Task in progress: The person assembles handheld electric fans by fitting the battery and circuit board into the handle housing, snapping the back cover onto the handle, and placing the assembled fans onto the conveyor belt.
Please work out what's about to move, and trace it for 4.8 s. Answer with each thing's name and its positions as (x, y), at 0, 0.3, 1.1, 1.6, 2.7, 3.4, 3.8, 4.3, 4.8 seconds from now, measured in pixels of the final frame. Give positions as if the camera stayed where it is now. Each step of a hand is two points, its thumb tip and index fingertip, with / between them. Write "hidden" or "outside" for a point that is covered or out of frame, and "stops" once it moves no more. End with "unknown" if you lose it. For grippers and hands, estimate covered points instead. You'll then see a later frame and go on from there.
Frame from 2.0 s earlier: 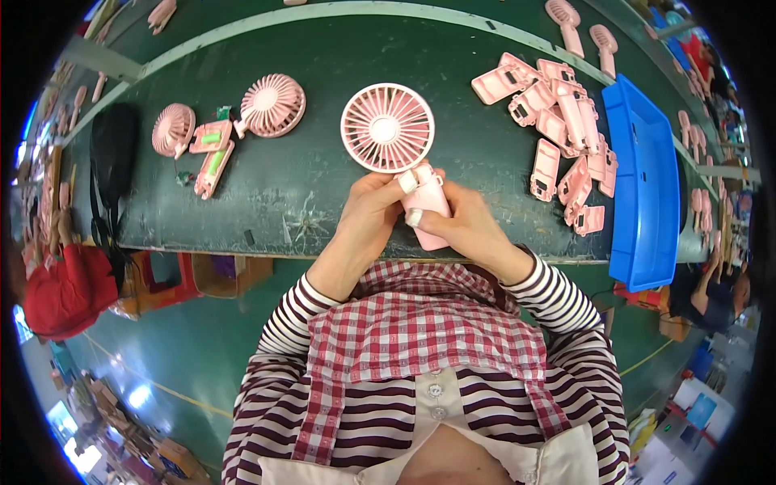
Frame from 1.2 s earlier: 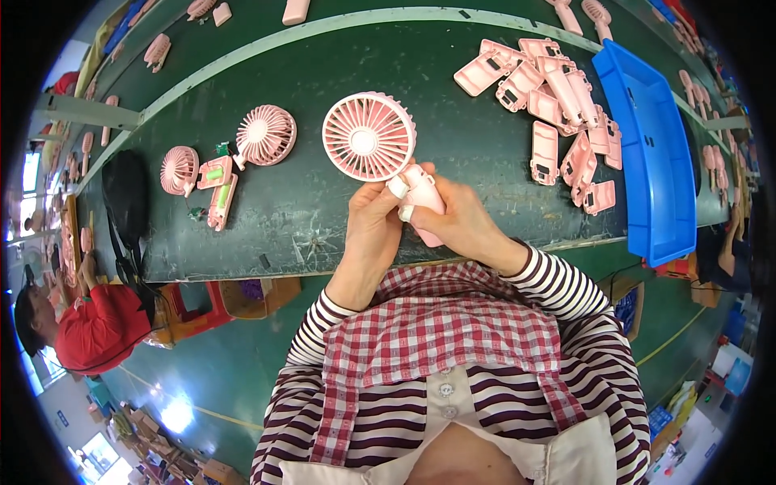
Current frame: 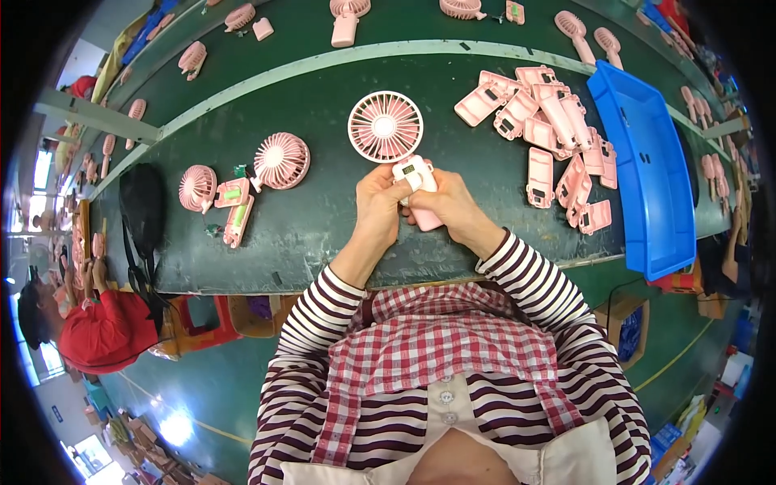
pink handheld fan: (398, 153) (408, 74) (543, 43) stops
pink fan head with wired circuit board: (461, 6) (461, 6) (485, 10) (490, 1) (444, 82) (436, 152) (426, 157) (415, 148) (434, 161)
pink handle housing with battery: (515, 12) (515, 12) (515, 12) hidden (404, 221) (401, 223) (412, 227) (401, 227) (411, 241)
left hand: (411, 177)/(417, 159) (388, 143)/(394, 137) (403, 161)/(407, 156) (405, 156)/(408, 150) (404, 197)/(423, 187) (424, 213)/(417, 195) (438, 223)/(434, 201) (412, 188)/(419, 189) (421, 200)/(433, 204)
right hand: (409, 196)/(403, 186) (414, 121)/(415, 115) (490, 7)/(514, 9) (486, 8)/(496, 14) (459, 107)/(435, 109) (450, 171)/(439, 169) (437, 179)/(425, 165) (449, 180)/(436, 168) (438, 212)/(440, 195)

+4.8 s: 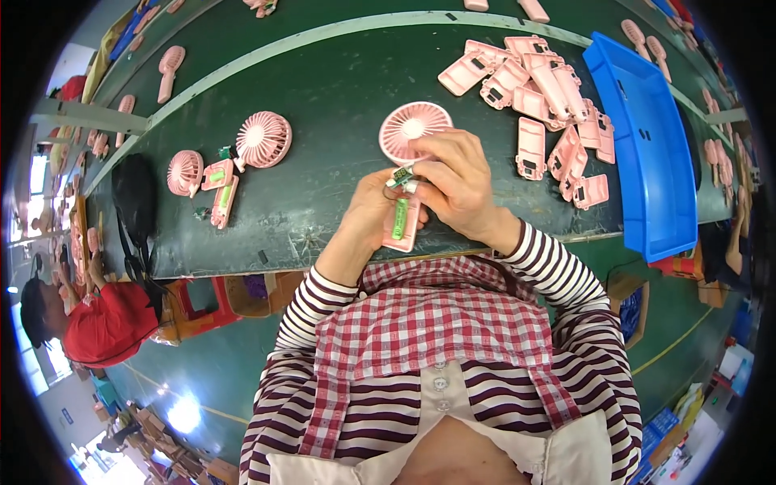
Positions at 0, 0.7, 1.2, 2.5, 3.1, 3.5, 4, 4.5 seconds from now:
pink fan head with wired circuit board: (415, 131) (396, 126) (401, 124) (401, 140) stops
pink handle housing with battery: (401, 215) (412, 204) (418, 203) (423, 210) (423, 212) (423, 213) (420, 218) (418, 222)
left hand: (408, 172)/(422, 177) (397, 166)/(415, 166) (401, 165)/(418, 162) (389, 173)/(412, 169) (392, 172)/(414, 171) (386, 170)/(411, 169) (409, 190)/(420, 186) (407, 194)/(419, 187)
right hand: (424, 184)/(424, 167) (431, 192)/(427, 184) (428, 200)/(427, 197) (438, 183)/(427, 177) (434, 191)/(426, 180) (434, 198)/(426, 187) (426, 203)/(422, 191) (428, 204)/(427, 192)

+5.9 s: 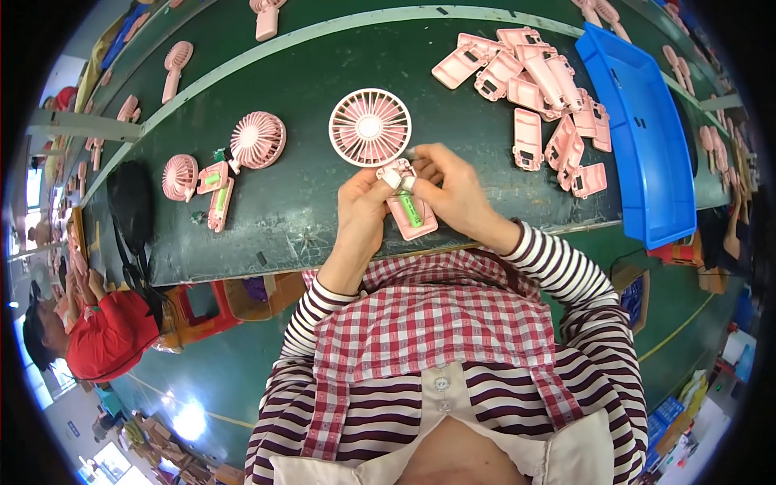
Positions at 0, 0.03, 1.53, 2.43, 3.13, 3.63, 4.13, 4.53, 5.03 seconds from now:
pink fan head with wired circuit board: (370, 127) (369, 125) (352, 153) (335, 155) (334, 156) (332, 149) (329, 134) (329, 131) (326, 139)
pink handle housing with battery: (407, 201) (408, 200) (416, 214) (408, 214) (409, 209) (412, 206) (413, 200) stops
pink handle back cover: (457, 67) (457, 67) (438, 170) (422, 198) (420, 202) (421, 198) stops
left hand: (392, 174)/(402, 164) (391, 174)/(401, 163) (403, 181)/(415, 177) (389, 168)/(414, 172) (401, 169)/(419, 175) (403, 167)/(415, 169) (395, 166)/(412, 155) (399, 166)/(411, 149) (410, 179)/(410, 154)
right hand: (416, 182)/(413, 160) (413, 181)/(412, 158) (448, 186)/(450, 154) (431, 216)/(430, 175) (420, 216)/(421, 178) (421, 213)/(427, 172) (410, 199)/(418, 192) (401, 200)/(407, 183) (403, 206)/(403, 186)

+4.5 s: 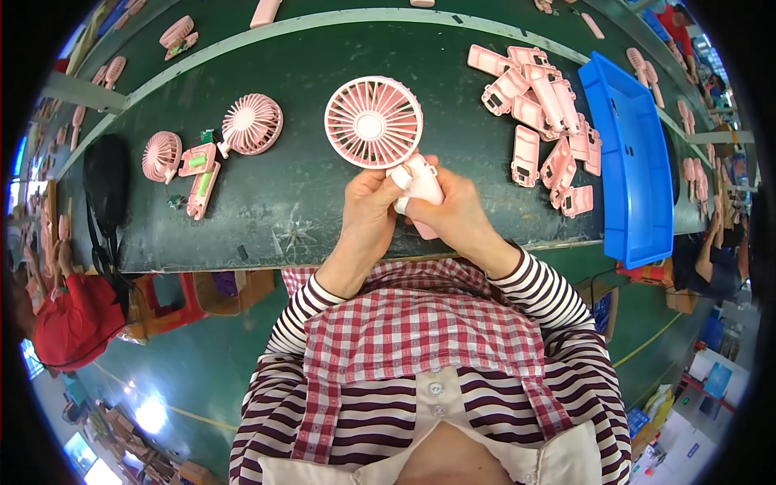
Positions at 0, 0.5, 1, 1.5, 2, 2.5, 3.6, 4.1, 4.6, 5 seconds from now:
pink fan head with wired circuit board: (373, 122) (366, 131) (379, 65) outside outside outside outside outside hidden hidden
pink handle housing with battery: (418, 200) (416, 204) (409, 161) outside outside outside outside outside outside hidden
pink handle back cover: (422, 195) (420, 198) (409, 159) hidden hidden hidden hidden hidden hidden hidden
pink fan head with wired circuit board: (177, 32) (177, 32) (177, 32) (177, 32) outside outside (488, 141) (545, 160) (465, 125) (419, 135)
pink handle housing with battery: (182, 46) (182, 46) (182, 46) (182, 46) (218, 16) (252, 14) (397, 178) (419, 175) (423, 215) (401, 216)
left hand: (405, 168)/(417, 152) (415, 183)/(415, 158) (395, 132)/(409, 117) (403, 3)/outside outside/(230, 3) (247, 11)/(229, 21) (393, 202)/(388, 161) (398, 178)/(387, 133) (416, 202)/(427, 182) (414, 196)/(418, 183)
right hand: (402, 203)/(407, 186) (402, 209)/(403, 189) (403, 151)/(388, 152) (384, 131)/(390, 119) (391, 128)/(395, 115) (394, 134)/(397, 122) (482, 146)/(478, 127) (494, 137)/(473, 119) (472, 135)/(451, 133) (439, 148)/(426, 133)

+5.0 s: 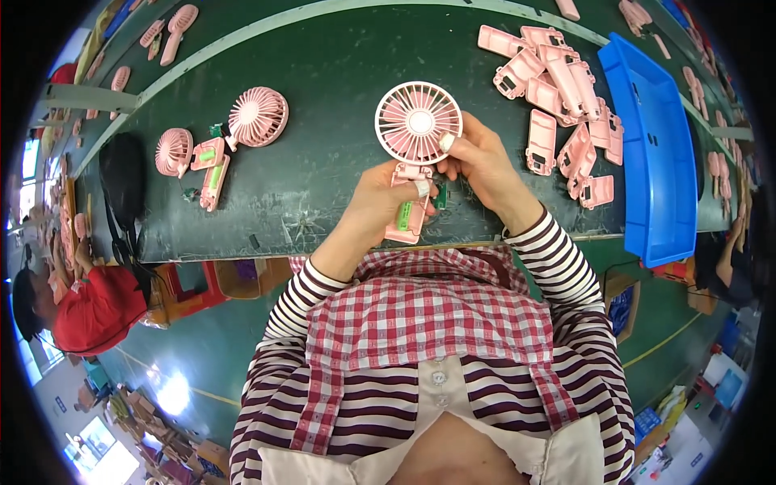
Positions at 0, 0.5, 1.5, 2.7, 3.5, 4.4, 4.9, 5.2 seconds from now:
pink fan head with wired circuit board: (418, 122) (421, 113) (407, 113) (391, 102) (403, 102) (387, 99) (388, 107) (390, 111)
pink handle housing with battery: (409, 205) (408, 197) (395, 197) (393, 187) (397, 188) (411, 180) (409, 186) (407, 189)
left hand: (423, 184)/(428, 170) (418, 162)/(422, 158) (396, 147)/(415, 156) (385, 138)/(405, 140) (393, 141)/(414, 143) (393, 142)/(412, 136) (390, 143)/(411, 142) (382, 148)/(407, 142)
right hand: (447, 135)/(435, 118) (444, 128)/(431, 112) (423, 174)/(419, 161) (438, 163)/(436, 154) (438, 152)/(435, 145) (430, 170)/(425, 161) (432, 156)/(428, 149) (431, 153)/(425, 144)

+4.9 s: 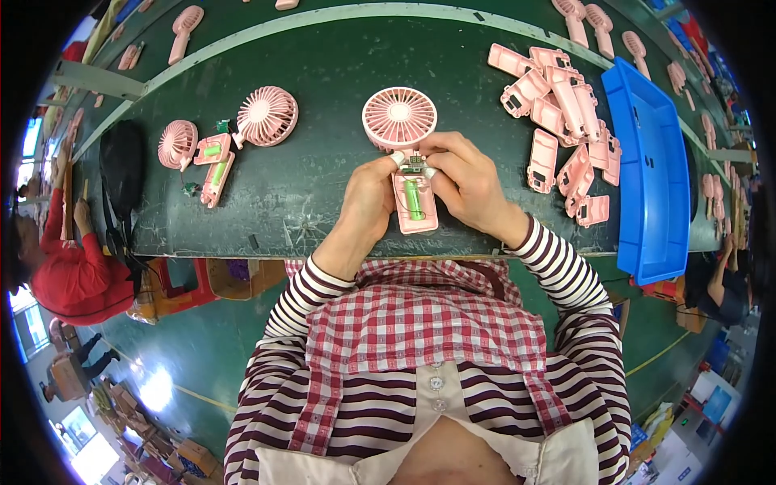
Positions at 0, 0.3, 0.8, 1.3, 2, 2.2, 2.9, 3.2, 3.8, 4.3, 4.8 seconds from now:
pink fan head with wired circuit board: (399, 118) (401, 121) (403, 120) (402, 122) (405, 124) (405, 126) (403, 128) (402, 130) (377, 115) (366, 116) (360, 106)
pink handle housing with battery: (413, 196) (412, 200) (412, 199) (412, 200) (416, 205) (416, 206) (416, 208) (418, 209) (411, 189) (412, 182) (401, 177)
left hand: (397, 153)/(417, 154) (388, 158)/(412, 154) (388, 154)/(411, 152) (389, 156)/(411, 154) (402, 167)/(419, 169) (409, 176)/(419, 176) (399, 189)/(417, 175) (399, 185)/(415, 176) (404, 164)/(412, 159) (398, 162)/(404, 152) (385, 154)/(392, 143)
right hand: (437, 169)/(434, 161) (436, 166)/(431, 157) (435, 166)/(428, 157) (435, 169)/(429, 161) (436, 181)/(428, 172) (435, 185)/(428, 176) (429, 190)/(423, 177) (428, 194)/(423, 181) (421, 195)/(422, 164) (409, 181)/(423, 141) (426, 188)/(439, 134)

